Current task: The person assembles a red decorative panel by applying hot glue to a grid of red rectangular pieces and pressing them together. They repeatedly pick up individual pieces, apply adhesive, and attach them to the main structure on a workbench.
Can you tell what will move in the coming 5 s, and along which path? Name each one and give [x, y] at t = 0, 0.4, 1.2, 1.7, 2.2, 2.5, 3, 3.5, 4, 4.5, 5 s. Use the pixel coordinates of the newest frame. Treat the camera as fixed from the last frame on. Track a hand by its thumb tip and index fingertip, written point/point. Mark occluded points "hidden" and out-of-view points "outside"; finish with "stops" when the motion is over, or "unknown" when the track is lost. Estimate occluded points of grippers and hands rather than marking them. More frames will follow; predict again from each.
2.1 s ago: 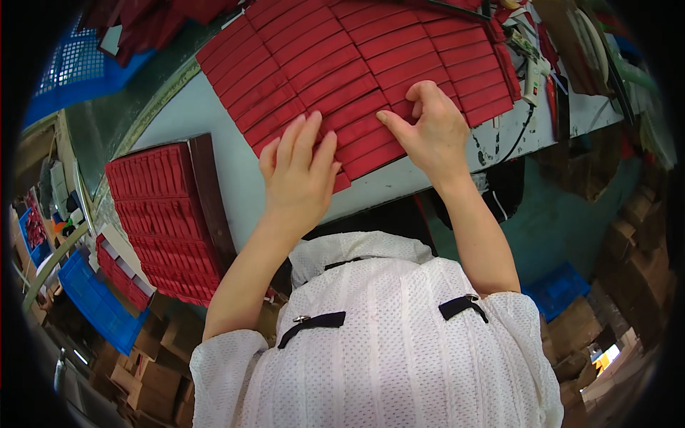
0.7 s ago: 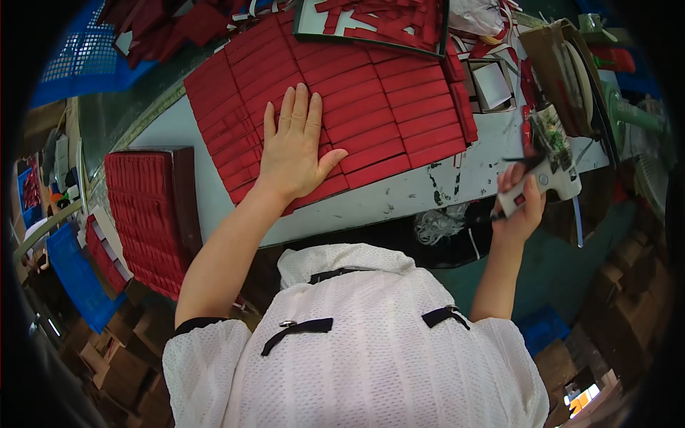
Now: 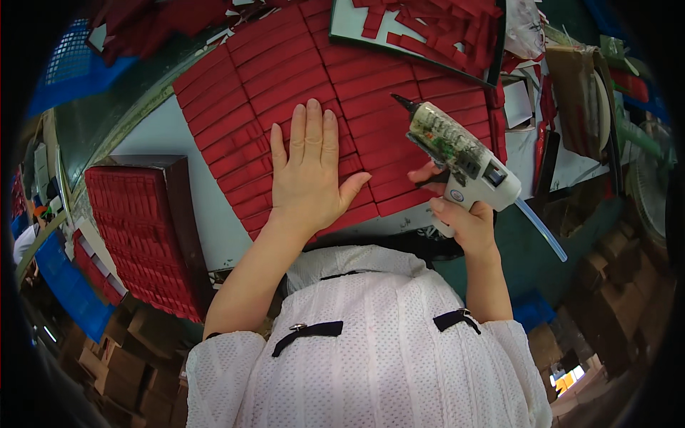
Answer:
white hot glue gun: [467, 163] [437, 165] [445, 162] [431, 170] [426, 161] [434, 162] [425, 164] [441, 161] [447, 172] [426, 184] [455, 194]
shallow green-edged tray of red bows: [420, 29] [420, 29] [420, 29] [432, 36] [427, 42] stops
left hand: [365, 175]/[327, 112] [365, 179]/[320, 115] [334, 90]/[335, 39] [351, 56]/[344, 28] [353, 185]/[318, 131] [354, 186]/[320, 132] [362, 185]/[335, 129] unknown
right hand: [431, 204]/[434, 162] [412, 208]/[415, 174] [418, 202]/[425, 173] [404, 205]/[414, 185] [404, 200]/[412, 175] [411, 203]/[416, 172] [402, 202]/[410, 181] [416, 193]/[428, 188] [425, 215]/[426, 193] [408, 215]/[416, 203] [428, 229]/[431, 208]

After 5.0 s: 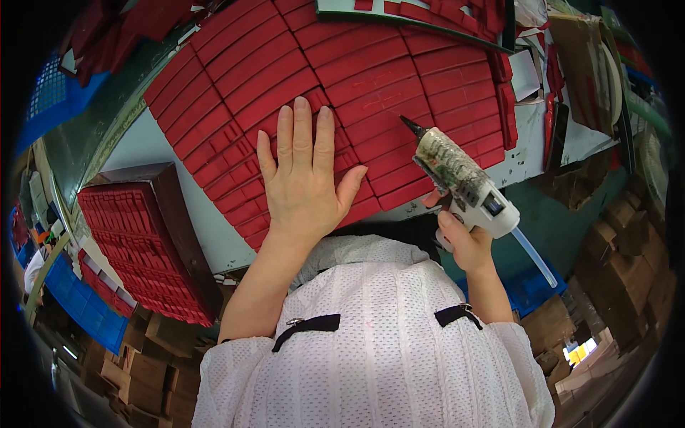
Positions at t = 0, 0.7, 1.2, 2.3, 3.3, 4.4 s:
white hot glue gun: [466, 182] [435, 199] [442, 201] [434, 218] [436, 225] hidden
right hand: [436, 217]/[438, 194] [416, 226]/[423, 209] [424, 222]/[433, 218] [428, 239]/[434, 225] [429, 245]/[439, 238] [473, 26]/[477, 16]

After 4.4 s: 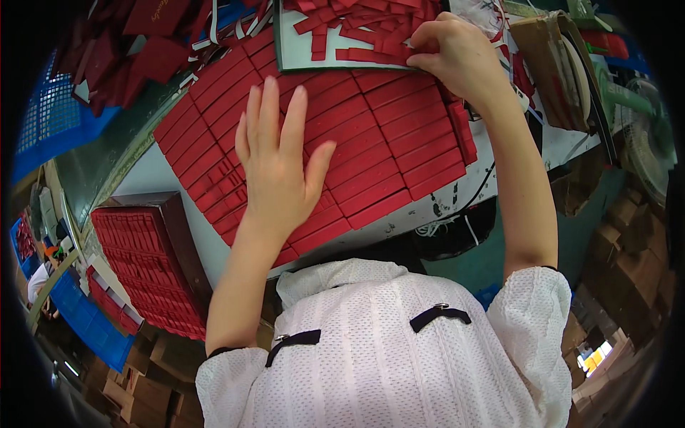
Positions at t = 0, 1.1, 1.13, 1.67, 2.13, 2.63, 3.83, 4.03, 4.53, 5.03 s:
flat red ribbon bow: [392, 48] [340, 117] [340, 116] [336, 118] [337, 118] [340, 111] [332, 115] stops
flat red ribbon bow: hidden [402, 97] [402, 99] [379, 97] [380, 99] [400, 99] [350, 129] [345, 132] [343, 134] [342, 128]
left hand: [328, 145]/[304, 93] [309, 131]/[311, 140] [310, 130]/[312, 139] [314, 132]/[308, 141] [311, 130]/[299, 142] [310, 143]/[355, 110] [321, 137]/[314, 149] [323, 142]/[314, 150] [319, 145]/[308, 159] [323, 161]/[365, 126]
right hand: [420, 52]/[422, 42] [416, 88]/[419, 82] [415, 92]/[419, 86] [360, 106]/[386, 97] [362, 107]/[389, 99] [429, 100]/[436, 93] [378, 119]/[398, 112] [366, 123]/[396, 110] [369, 123]/[400, 113] [386, 52]/[386, 43]

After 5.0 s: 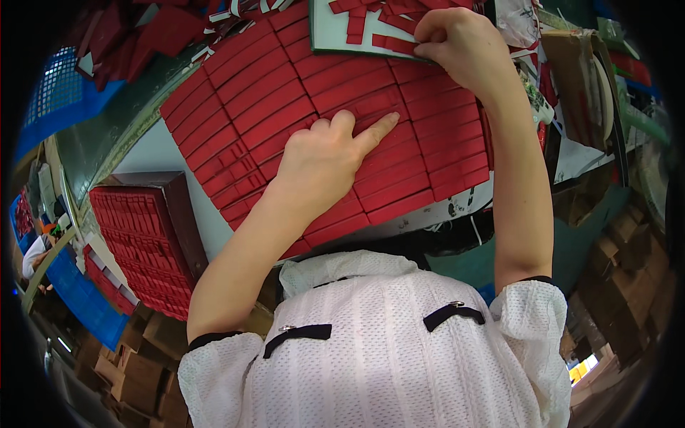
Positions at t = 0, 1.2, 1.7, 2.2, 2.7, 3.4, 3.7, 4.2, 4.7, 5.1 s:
flat red ribbon bow: [401, 46] [396, 147] [401, 154] [384, 142] [385, 138] [379, 140] stops
left hand: [345, 151]/[394, 118] [370, 152]/[370, 163] [376, 158]/[375, 172] [354, 153]/[351, 159] [355, 145]/[350, 155] [348, 150]/[336, 155] [350, 164]/[387, 135] [340, 174]/[366, 151] outside [378, 51]/[385, 69]
right hand: [424, 44]/[425, 35] [421, 127]/[420, 114] [426, 133]/[424, 122] [451, 121]/[453, 115] [416, 122]/[437, 110] [401, 126]/[438, 105] [434, 62]/[446, 63] [395, 38]/[398, 33] [480, 148]/[474, 120] [467, 59]/[455, 44]

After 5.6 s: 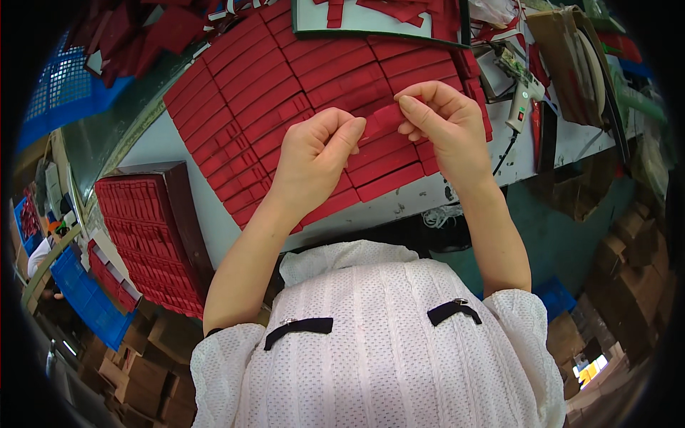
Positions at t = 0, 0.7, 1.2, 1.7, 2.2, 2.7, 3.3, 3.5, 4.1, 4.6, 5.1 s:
flat red ribbon bow: [381, 122] [389, 135] [390, 134] [369, 36] hidden hidden hidden hidden hidden hidden hidden
flat red ribbon bow: hidden hidden hidden outside [409, 9] [371, 136] [374, 132] [372, 133] [366, 132] [371, 139] [371, 139]
flat red ribbon bow: hidden hidden hidden hidden hidden hidden hidden hidden [402, 12] [406, 38] [380, 153]
left hand: [362, 121]/[361, 139] [366, 145]/[364, 155] [365, 145]/[366, 154] [339, 53]/[340, 56] [342, 1]/[321, 7] [345, 138]/[341, 147] [354, 132]/[342, 140] [351, 143]/[337, 152] [347, 156]/[387, 125] [353, 145]/[361, 126] [349, 155]/[347, 166]
right hand: [404, 97]/[398, 99] [391, 136]/[398, 111] [400, 129]/[405, 107] outside [435, 18]/[438, 8] [439, 105]/[453, 96] [395, 123]/[423, 106] [394, 121]/[425, 103] [425, 16]/[435, 13] [437, 45]/[442, 45] [447, 120]/[463, 112]

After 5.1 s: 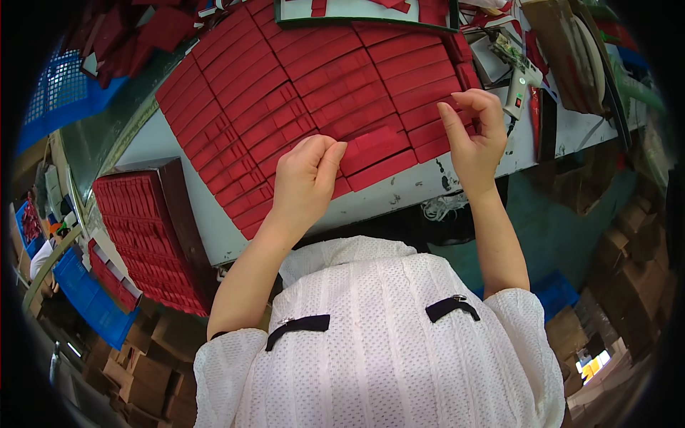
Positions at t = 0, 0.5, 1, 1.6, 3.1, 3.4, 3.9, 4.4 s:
flat red ribbon bow: hidden hidden hidden outside [386, 159] [388, 153] [480, 142] hidden
left hand: [339, 146]/[338, 156] [346, 142]/[337, 154] [345, 150]/[334, 158] [350, 166]/[388, 130] [359, 159]/[353, 171] [361, 160]/[355, 173] [393, 94]/[384, 75] outside
right hand: [440, 107]/[456, 98] [409, 117]/[428, 103] [394, 123]/[421, 101] outside [411, 137]/[429, 129] [408, 138]/[420, 128] [486, 153]/[492, 152] [548, 91]/[556, 90]

